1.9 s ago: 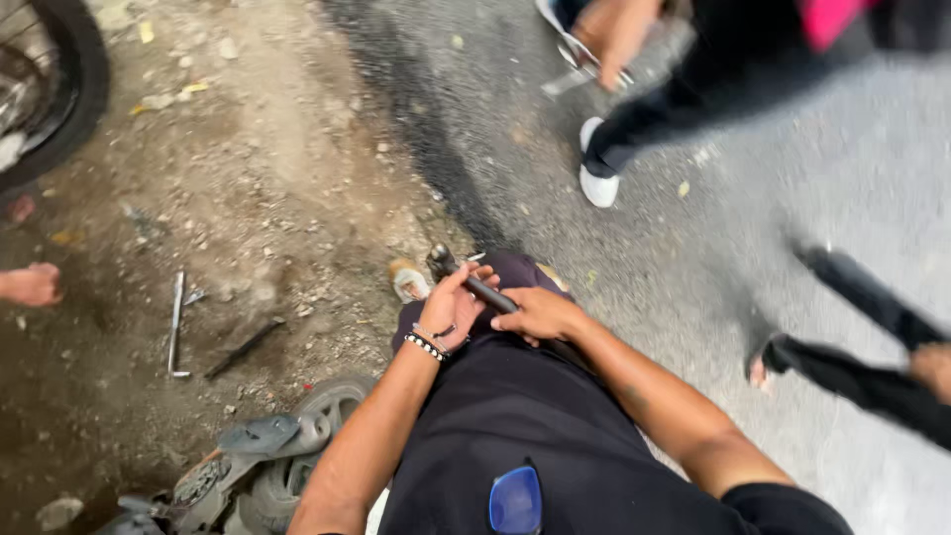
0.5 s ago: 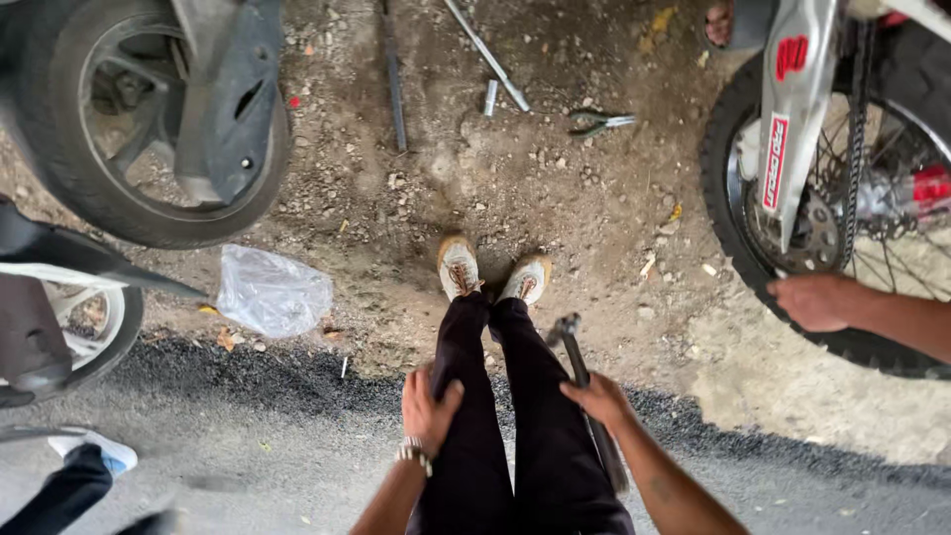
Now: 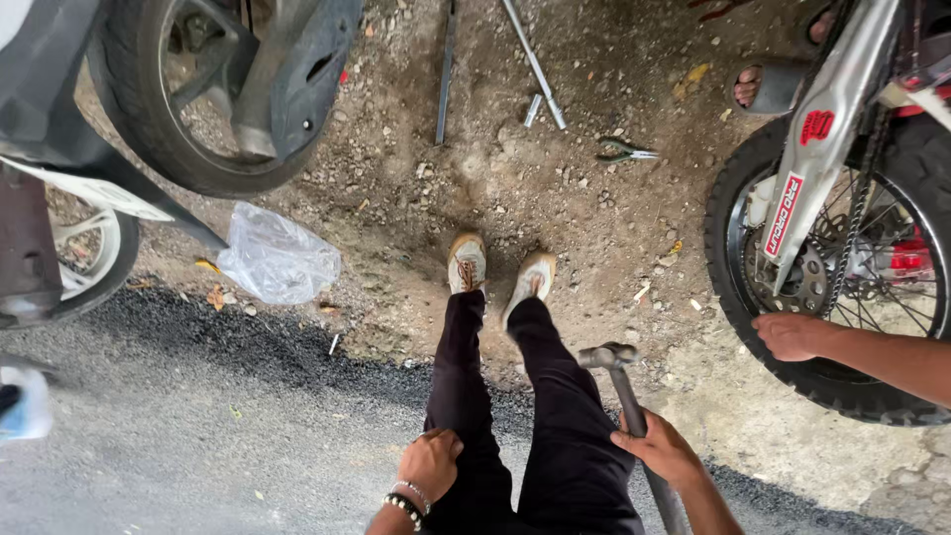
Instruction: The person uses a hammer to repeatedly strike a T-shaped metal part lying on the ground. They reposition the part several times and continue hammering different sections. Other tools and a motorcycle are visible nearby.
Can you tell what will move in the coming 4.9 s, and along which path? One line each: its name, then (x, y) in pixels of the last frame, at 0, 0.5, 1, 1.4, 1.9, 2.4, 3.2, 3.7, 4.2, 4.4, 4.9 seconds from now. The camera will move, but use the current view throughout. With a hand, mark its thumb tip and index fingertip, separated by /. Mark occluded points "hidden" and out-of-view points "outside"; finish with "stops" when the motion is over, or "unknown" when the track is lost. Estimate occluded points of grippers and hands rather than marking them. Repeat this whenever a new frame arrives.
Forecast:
ball-peen hammer: (635, 419) (575, 316) (576, 211) (572, 204) (599, 191) stops
black tubular kickstand with forked end: hidden hidden hidden hidden hidden hidden (561, 160) (552, 202) (525, 217) (517, 217) (505, 218)
flat steel pry bar: (446, 74) (446, 74) (446, 74) (440, 65) (442, 70) (443, 70) (515, 146) (523, 169) stops
left hand: (457, 440)/(452, 443) (478, 354)/(478, 350) (450, 125)/(446, 124) (449, 93)/(447, 88) (450, 93)/(449, 88) (432, 128)/(423, 122) (472, 179)/(474, 158) (487, 188)/(480, 171) (524, 223)/(506, 215) (531, 212)/(513, 207) (514, 210)/(501, 212)
right hand: (604, 432)/(620, 433) (560, 324)/(567, 322) (558, 225)/(569, 231) (557, 216)/(565, 223) unknown

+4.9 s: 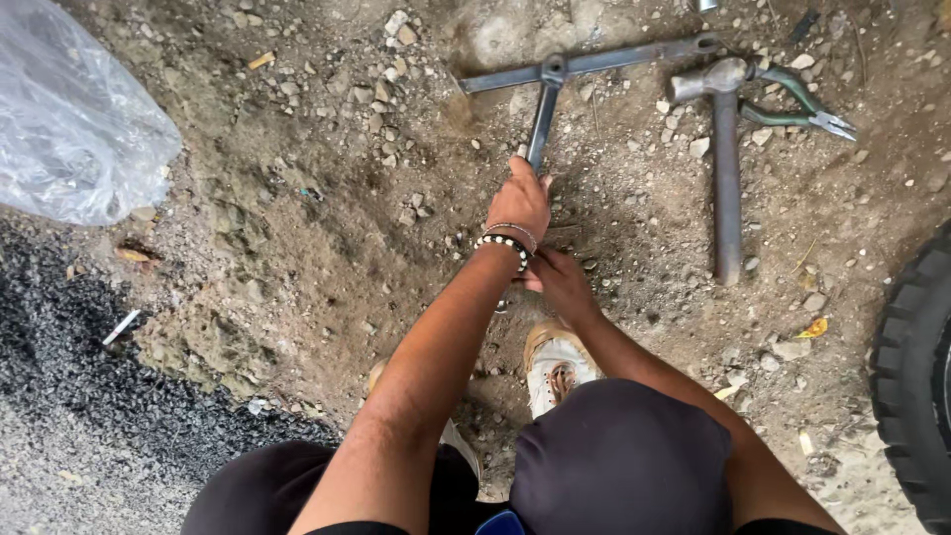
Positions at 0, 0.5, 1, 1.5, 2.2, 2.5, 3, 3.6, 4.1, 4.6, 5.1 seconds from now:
ball-peen hammer: (725, 163) (724, 166) (674, 175) (613, 155) (603, 149) (601, 147) (606, 153) (636, 145) (625, 130) (636, 174) (618, 163)
black tubular kickstand with forked end: (530, 171) (524, 161) (514, 167) (528, 170) (529, 176) (530, 174) (531, 177) (533, 175) (539, 174) (517, 182) (512, 182)
left hand: (548, 168)/(523, 168) (519, 170)/(508, 170) (523, 176)/(501, 163) (520, 182)/(513, 170) (521, 185)/(522, 187) (522, 185)/(522, 184) (524, 185)/(517, 176) (525, 184)/(524, 186) (531, 183)/(523, 174) (529, 183)/(522, 196) (535, 177)/(524, 177)
right hand: (527, 241)/(511, 239) (705, 230)/(743, 217) (643, 236)/(647, 229) (601, 215)/(619, 201) (598, 211)/(610, 200) (597, 209)/(608, 200) (598, 216)/(610, 206) (612, 215)/(619, 209) (602, 209)/(608, 201) (606, 245)/(614, 242) (597, 235)/(603, 232)

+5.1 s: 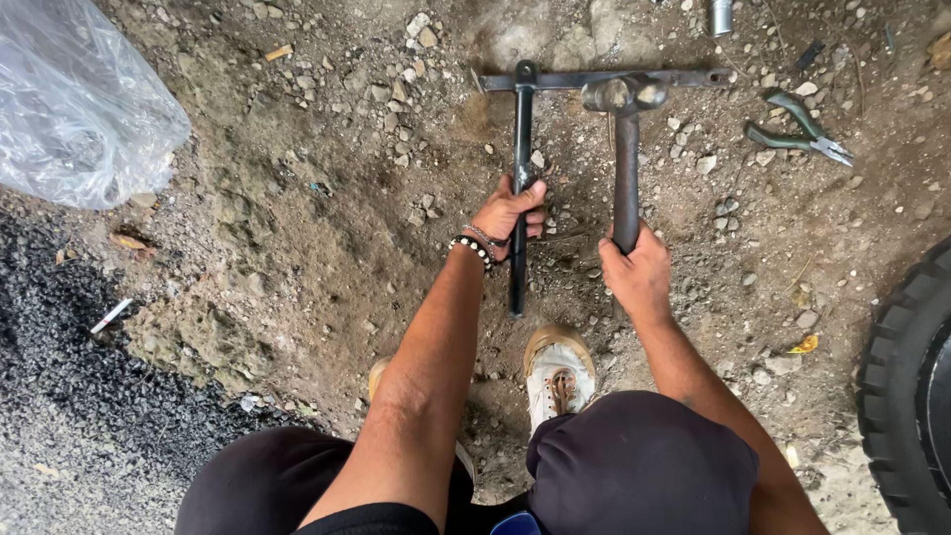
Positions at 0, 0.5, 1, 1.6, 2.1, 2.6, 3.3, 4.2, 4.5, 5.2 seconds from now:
ball-peen hammer: (627, 172) (616, 156) (599, 131) (617, 147) (632, 150) (625, 137) (659, 169) (679, 152) (625, 146) (637, 168)
black tubular kickstand with forked end: (522, 186) (524, 181) (527, 177) (561, 180) (560, 179) (560, 178) (558, 183) (555, 181) (562, 181) (565, 183)
left hand: (545, 182)/(534, 182) (550, 185)/(542, 184) (540, 183)/(528, 189) (571, 192)/(556, 190) (569, 191)/(557, 197) (569, 185)/(558, 193) (562, 196)/(547, 186) (547, 189)/(538, 189) (552, 188)/(543, 186) (556, 185)/(547, 196)
right hand: (603, 241)/(609, 239) (601, 222)/(609, 218) (596, 200)/(608, 191) (607, 215)/(618, 209) (626, 220)/(640, 211) (626, 207)/(639, 191) (632, 240)/(639, 236) (635, 216)/(646, 209) (623, 217)/(635, 203) (624, 234)/(633, 223)

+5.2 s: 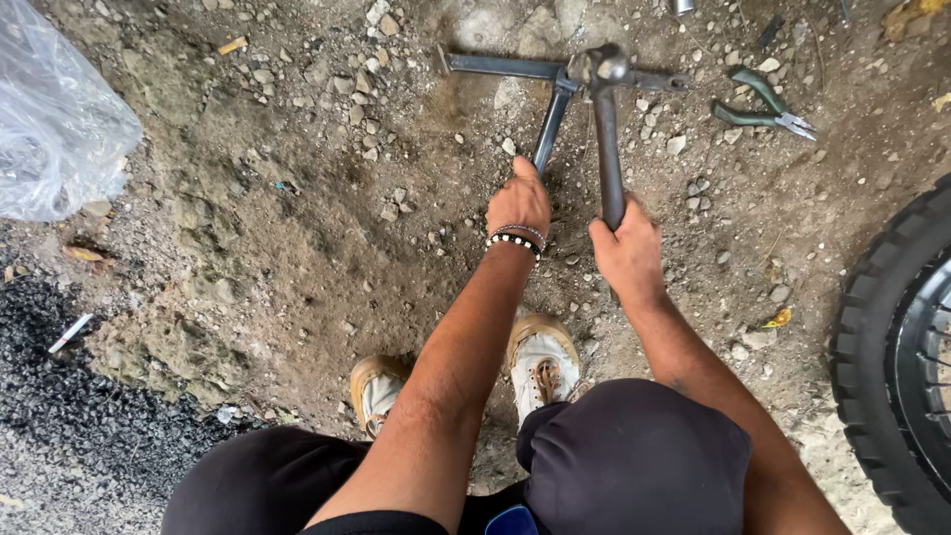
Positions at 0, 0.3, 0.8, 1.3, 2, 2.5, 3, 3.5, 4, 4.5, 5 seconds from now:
ball-peen hammer: (608, 152) (639, 142) (646, 120) (613, 140) (686, 103) (609, 144) (710, 112) (591, 151) (612, 139) (617, 142) (680, 157)
left hand: (529, 173)/(521, 184) (530, 169)/(519, 173) (529, 168)/(521, 172) (530, 166)/(522, 171) (536, 168)/(529, 178) (534, 162)/(519, 160) (523, 184)/(510, 186) (527, 175)/(516, 181) (528, 172)/(521, 177) stops
right hand: (599, 219)/(607, 208) (617, 210)/(622, 200) (617, 189)/(624, 179) (602, 205)/(606, 195) (643, 176)/(651, 167) (610, 195)/(620, 181) (654, 198)/(664, 189) (591, 217)/(597, 208) (609, 198)/(615, 191) (605, 207)/(615, 195) (620, 202)/(625, 193)

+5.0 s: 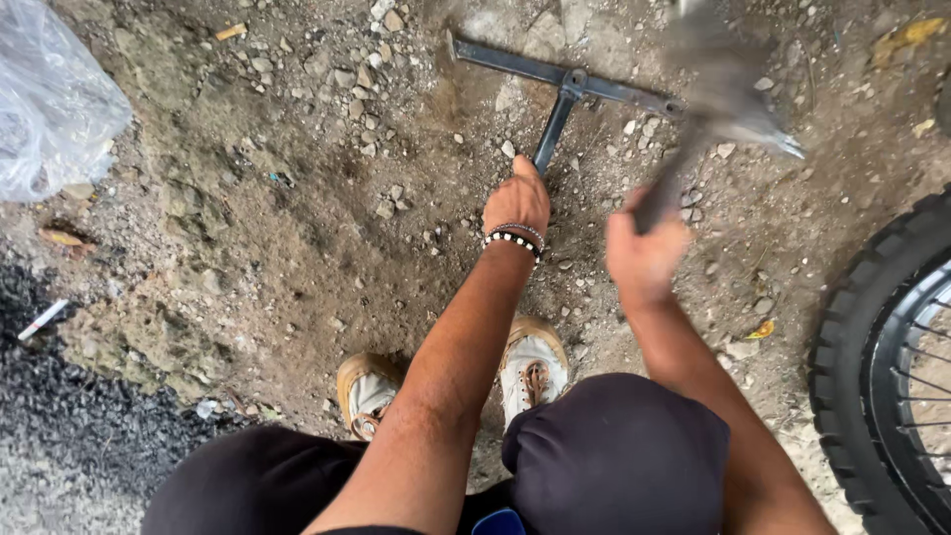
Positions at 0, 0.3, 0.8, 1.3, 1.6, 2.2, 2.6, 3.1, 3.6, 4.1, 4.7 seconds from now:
ball-peen hammer: (676, 166) (656, 116) (599, 154) (612, 152) (664, 127) (621, 161) (600, 146) (657, 119) (613, 157) (646, 212) (644, 295)
black tubular kickstand with forked end: (539, 169) (541, 171) (532, 173) (533, 173) (534, 172) (519, 187) (515, 187) (515, 176) (518, 179) (524, 146) outside
left hand: (530, 172)/(521, 182) (532, 170)/(523, 177) (526, 176)/(517, 182) (528, 177)/(518, 180) (545, 186)/(520, 167) (552, 187)/(541, 184) (543, 186)/(522, 199) (538, 190)/(524, 193) (537, 192)/(529, 199) (531, 164)/(516, 131) outside
right hand: (616, 208)/(621, 199) (625, 195)/(630, 186) (594, 214)/(600, 208) (611, 206)/(620, 194) (631, 213)/(633, 207) (600, 227)/(600, 219) (588, 214)/(592, 207) (611, 197)/(615, 190) (598, 203)/(603, 197) (623, 253)/(633, 258) (706, 189)/(698, 176)

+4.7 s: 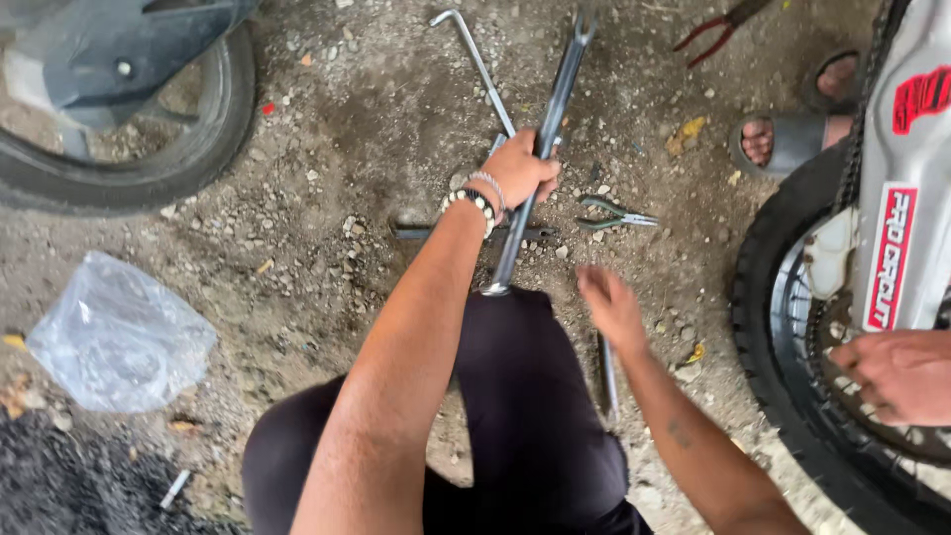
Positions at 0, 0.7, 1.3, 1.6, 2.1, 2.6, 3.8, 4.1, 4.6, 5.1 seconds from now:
ball-peen hammer: (608, 364) (608, 364) (608, 364) (608, 364) (608, 364) (608, 364) (639, 333) (634, 316) (524, 282) (505, 255)
black tubular kickstand with forked end: (541, 153) (686, 138) (728, 129) (731, 108) (731, 105) (729, 106) (469, 200) (440, 269) (445, 280) (447, 272)
left hand: (557, 163)/(545, 151) (696, 134)/(688, 124) (753, 98)/(755, 67) (749, 84)/(751, 56) (752, 74)/(755, 47) (754, 72)/(756, 50) (473, 208)/(466, 200) (443, 272)/(428, 264) (450, 274)/(441, 273) (452, 268)/(445, 271)
right hand: (581, 276)/(583, 264) (660, 164)/(654, 178) (722, 151)/(695, 168) (716, 123)/(690, 143) (713, 124)/(688, 141) (715, 123)/(687, 141) (618, 344)/(630, 343) (605, 327)/(609, 320) (498, 294)/(500, 283) (486, 270)/(499, 270)

